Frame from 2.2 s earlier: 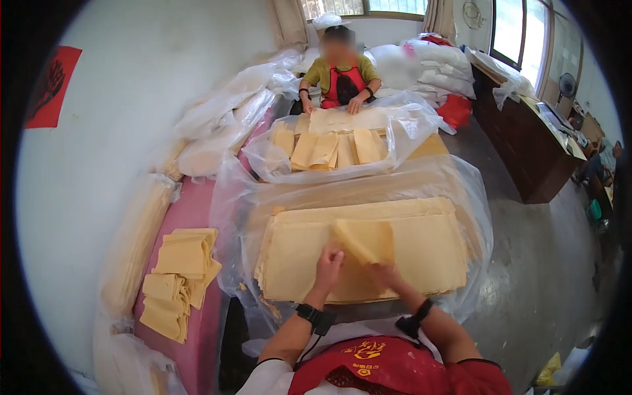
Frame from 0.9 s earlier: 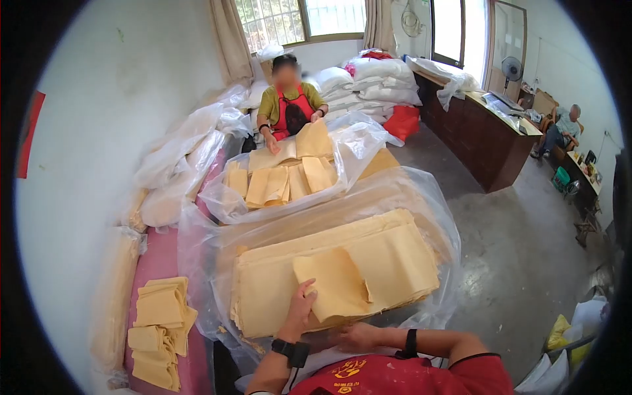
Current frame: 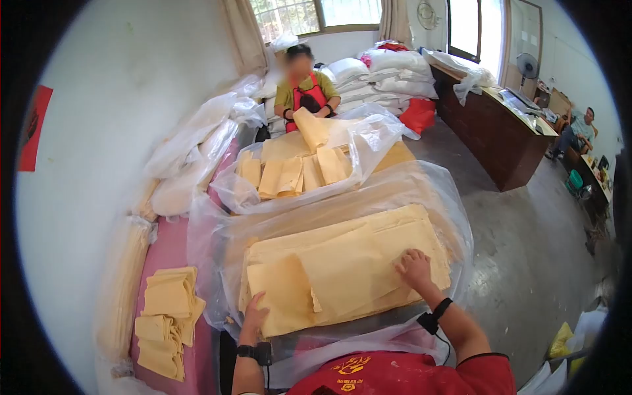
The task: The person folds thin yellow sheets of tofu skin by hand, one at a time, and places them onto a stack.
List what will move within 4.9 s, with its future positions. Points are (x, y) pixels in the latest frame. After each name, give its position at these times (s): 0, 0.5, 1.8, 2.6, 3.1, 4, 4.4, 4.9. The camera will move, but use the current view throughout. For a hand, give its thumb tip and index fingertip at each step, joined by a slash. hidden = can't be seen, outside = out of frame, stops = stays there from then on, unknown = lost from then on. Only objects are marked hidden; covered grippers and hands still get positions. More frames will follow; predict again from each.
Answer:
yellow tofu skin sheet: (331, 275) (337, 284) (305, 287) (315, 282) (299, 290) (164, 356) stops
left hand: (267, 309)/(263, 293) (285, 313)/(279, 290) (290, 309)/(283, 296) (322, 288)/(315, 269) (284, 286)/(279, 274) (256, 311)/(245, 308) (254, 319)/(247, 317) (256, 319)/(248, 320)
right hand: (399, 267)/(405, 253) (406, 251)/(404, 244) (325, 319)/(318, 295) (341, 281)/(344, 277) (321, 277)/(316, 274) (331, 316)/(323, 307) (330, 319)/(320, 310) (329, 321)/(318, 311)

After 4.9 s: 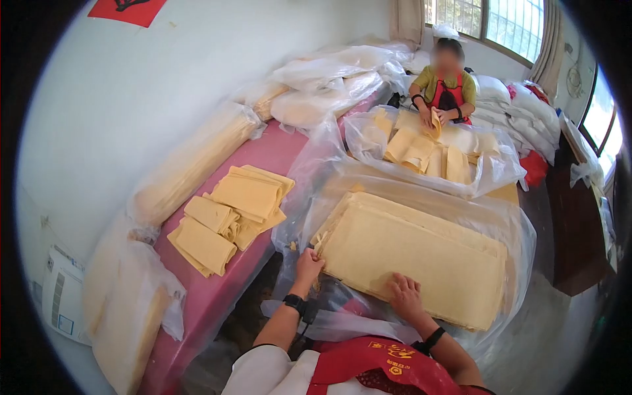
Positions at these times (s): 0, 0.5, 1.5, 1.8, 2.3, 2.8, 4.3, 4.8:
batch of flat tofu skin sheets: (412, 257) (412, 257) (413, 256) (415, 259) (418, 249) (421, 253) stops
left hand: (323, 260)/(315, 256) (324, 257)/(319, 253) (328, 261)/(318, 252) (325, 260)/(324, 256) (332, 239)/(332, 238) (372, 252)/(375, 250) (371, 280)/(380, 263) (375, 283)/(380, 277)
right hand: (393, 298)/(391, 284) (364, 282)/(367, 271) (362, 282)/(363, 264) (385, 292)/(381, 274) (405, 272)/(403, 260) (403, 284)/(400, 272) (429, 307)/(436, 289) (440, 307)/(442, 297)

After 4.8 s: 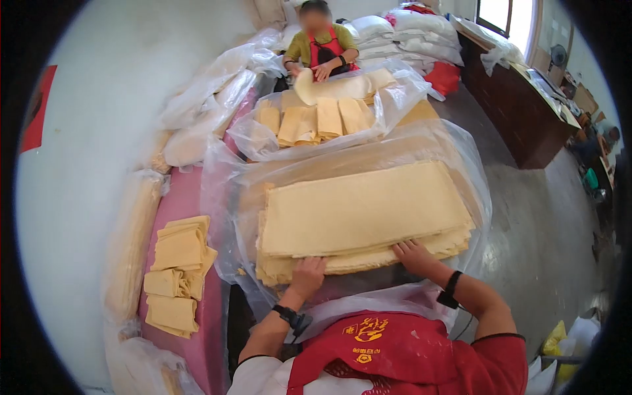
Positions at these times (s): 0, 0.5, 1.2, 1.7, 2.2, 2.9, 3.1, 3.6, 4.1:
yellow tofu skin sheet: hidden hidden hidden hidden (347, 235) (335, 241) (341, 237) (345, 233) (373, 202)
batch of flat tofu skin sheets: (360, 211) (359, 217) (364, 218) (362, 222) (361, 230) stops
left hand: (321, 269)/(323, 261) (273, 257)/(260, 248) (273, 261)/(262, 254) (266, 261)/(260, 258) (268, 264)/(266, 261) (265, 273)/(264, 262) (267, 279)/(262, 263) (274, 265)/(266, 244) (310, 256)/(300, 237)
right hand: (400, 257)/(396, 246) (385, 268)/(383, 253) (400, 244)/(394, 228) (416, 245)/(411, 233) (317, 274)/(317, 261) (272, 281)/(272, 272) (277, 270)/(280, 267) (324, 229)/(325, 231) (398, 172)/(392, 173)

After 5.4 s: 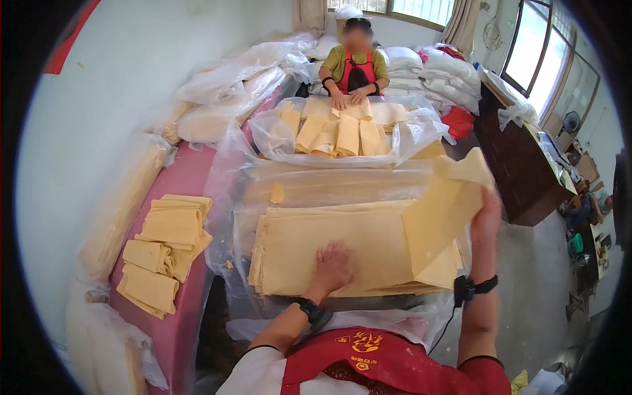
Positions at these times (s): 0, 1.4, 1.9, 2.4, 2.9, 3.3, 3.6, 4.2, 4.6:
yellow tofu skin sheet: (442, 217) (369, 218) (344, 264) (340, 246) (348, 253) (347, 255) (360, 216) (347, 263) (344, 258)
left hand: (353, 270)/(349, 250) (304, 204)/(317, 197) (262, 261)/(265, 254) (231, 232)/(237, 226) (369, 290)/(382, 268) (331, 278)/(329, 253) (319, 264)/(308, 238) (311, 303)/(312, 293) (335, 290)/(338, 264)
right hand: (485, 188)/(474, 179) (422, 258)/(430, 247) (417, 269)/(425, 268) (422, 242)/(424, 244) (396, 260)/(394, 265) (383, 263)/(388, 261) (396, 204)/(397, 198) (364, 299)/(365, 296) (359, 260)/(359, 252)

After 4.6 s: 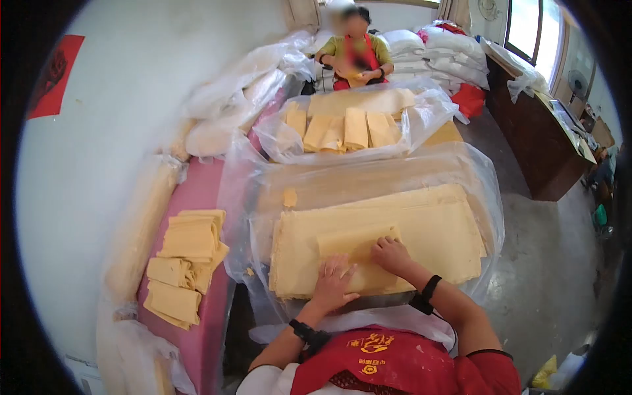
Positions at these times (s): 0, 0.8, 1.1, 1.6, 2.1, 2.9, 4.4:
yellow tofu skin sheet: (359, 257) (364, 257) (359, 258) (350, 271) (200, 228) stops
yellow tofu skin sheet: hidden hidden hidden hidden (372, 246) (372, 246) (366, 219)
left hand: (352, 291)/(353, 264) (338, 259)/(336, 253) (372, 266)/(372, 246) (331, 262)/(329, 253) (263, 259)/(261, 258) (285, 271)/(279, 268) (357, 265)/(359, 253)
right hand: (376, 258)/(375, 249) (392, 246)/(396, 244) (388, 249)/(391, 235) (376, 278)/(375, 250) (372, 278)/(367, 259) (371, 273)/(370, 250) (358, 255)/(354, 252)

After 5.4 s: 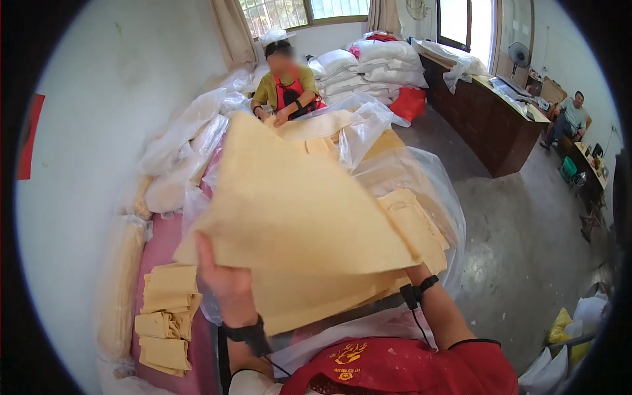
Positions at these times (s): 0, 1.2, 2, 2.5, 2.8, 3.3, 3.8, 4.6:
yellow tofu skin sheet: (301, 217) (320, 254) (324, 274) (309, 277) (311, 280) (322, 287) (316, 291) (158, 286)
left hand: (211, 232)/(221, 213) (299, 279)/(298, 255) (344, 315)/(341, 294) (298, 300)/(300, 297) (315, 317)/(311, 307) (314, 288)/(313, 275) (306, 289)/(300, 280) (256, 307)/(252, 305)
right hand: (398, 231)/(399, 228) (378, 249)/(379, 252) (361, 284)/(356, 280) (338, 294)/(326, 280) (341, 297)/(338, 290) (343, 267)/(348, 265) (335, 289)/(333, 266) (334, 300)/(324, 286)

